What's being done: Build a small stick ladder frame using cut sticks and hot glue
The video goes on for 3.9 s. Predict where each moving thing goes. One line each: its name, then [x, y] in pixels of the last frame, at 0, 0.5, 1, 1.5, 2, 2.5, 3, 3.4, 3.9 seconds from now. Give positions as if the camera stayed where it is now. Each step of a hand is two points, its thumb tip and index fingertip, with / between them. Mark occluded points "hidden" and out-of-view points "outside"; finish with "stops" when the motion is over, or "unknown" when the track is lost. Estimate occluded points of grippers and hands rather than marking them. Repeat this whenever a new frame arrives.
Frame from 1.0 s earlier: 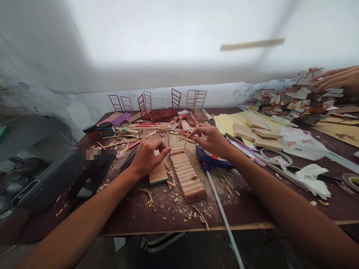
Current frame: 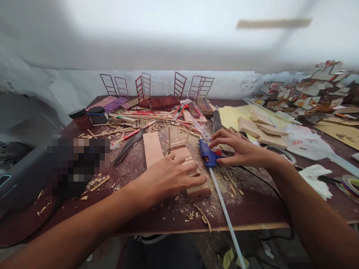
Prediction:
blue hot glue gun: [210, 156] [237, 134] [229, 136] [227, 138] [227, 141] stops
left hand: [191, 183]/[205, 178] [191, 184]/[202, 182] [192, 188]/[203, 186] [193, 187]/[201, 184] [193, 190]/[199, 186] stops
right hand: [216, 160]/[212, 153] [232, 139]/[229, 135] [223, 142]/[225, 143] [219, 144]/[222, 147] [220, 147]/[227, 153] [218, 147]/[228, 155] [218, 147]/[226, 154] stops

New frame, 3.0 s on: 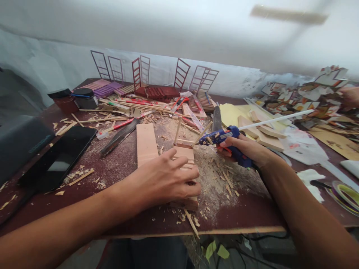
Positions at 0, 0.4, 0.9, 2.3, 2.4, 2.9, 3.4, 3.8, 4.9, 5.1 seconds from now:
blue hot glue gun: [227, 138] [227, 138] [228, 139] [229, 139] [229, 139] [229, 140] [231, 138] [233, 142] [216, 152] [219, 152]
left hand: [189, 190]/[194, 185] [188, 189]/[194, 186] [189, 191]/[194, 186] [189, 192]/[194, 189] [189, 192]/[194, 189] [189, 192]/[194, 189] [192, 196]/[194, 187] [190, 185]/[196, 180] [191, 182]/[195, 178] [191, 183]/[198, 177]

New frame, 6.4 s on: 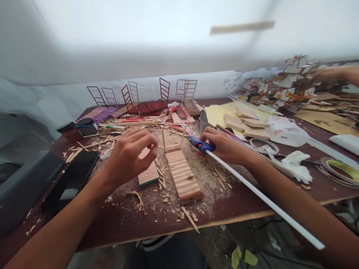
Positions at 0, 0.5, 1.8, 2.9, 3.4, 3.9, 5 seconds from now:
blue hot glue gun: [202, 145] [196, 155] stops
short thin wooden stick: hidden hidden hidden hidden hidden [203, 97] [177, 142]
left hand: [155, 145]/[155, 150] [135, 131]/[136, 128] [100, 157]/[99, 145] [102, 140]/[98, 137] [120, 138]/[121, 136] [121, 134]/[126, 133] [167, 148]/[166, 144]
right hand: [199, 152]/[202, 146] [201, 159]/[199, 152] [200, 144]/[201, 146] [185, 132]/[192, 135] [175, 131]/[177, 133] [208, 100]/[208, 102] [188, 142]/[191, 143]

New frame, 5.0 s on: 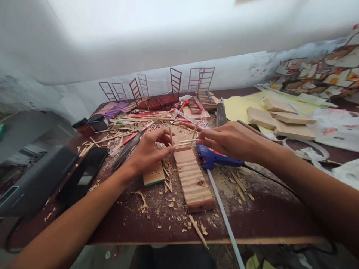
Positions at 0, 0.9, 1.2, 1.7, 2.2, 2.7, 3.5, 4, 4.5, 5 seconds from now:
right hand: [200, 141]/[203, 142] [200, 140]/[200, 143] [198, 141]/[200, 143] [196, 142]/[199, 145] [196, 143]/[198, 144] [196, 140]/[198, 141] [199, 140]/[194, 141] stops

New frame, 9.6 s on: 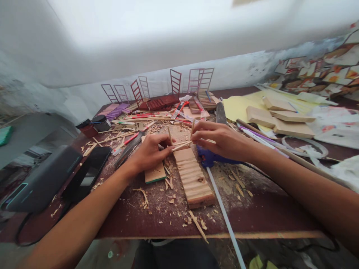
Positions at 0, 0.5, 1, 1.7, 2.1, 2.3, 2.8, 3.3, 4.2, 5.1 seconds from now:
short thin wooden stick: [181, 145] [181, 142] [180, 140] [195, 120] [195, 115] [201, 111] [200, 110] [191, 124] [183, 140] [181, 140]
left hand: [175, 147]/[172, 151] [174, 146]/[173, 151] [175, 144]/[172, 150] [174, 141]/[171, 145] [174, 144]/[171, 148] [174, 143]/[171, 147] [175, 147]/[172, 149] [179, 153]/[175, 153] [182, 152]/[176, 148] [179, 151]/[172, 147]
right hand: [195, 143]/[192, 146] [194, 140]/[193, 144] [193, 140]/[192, 143] [208, 123]/[205, 127] [210, 120]/[207, 124] [214, 116]/[210, 119] [214, 114]/[210, 117] [200, 132]/[199, 129] [192, 143]/[194, 146] [209, 150]/[209, 146]

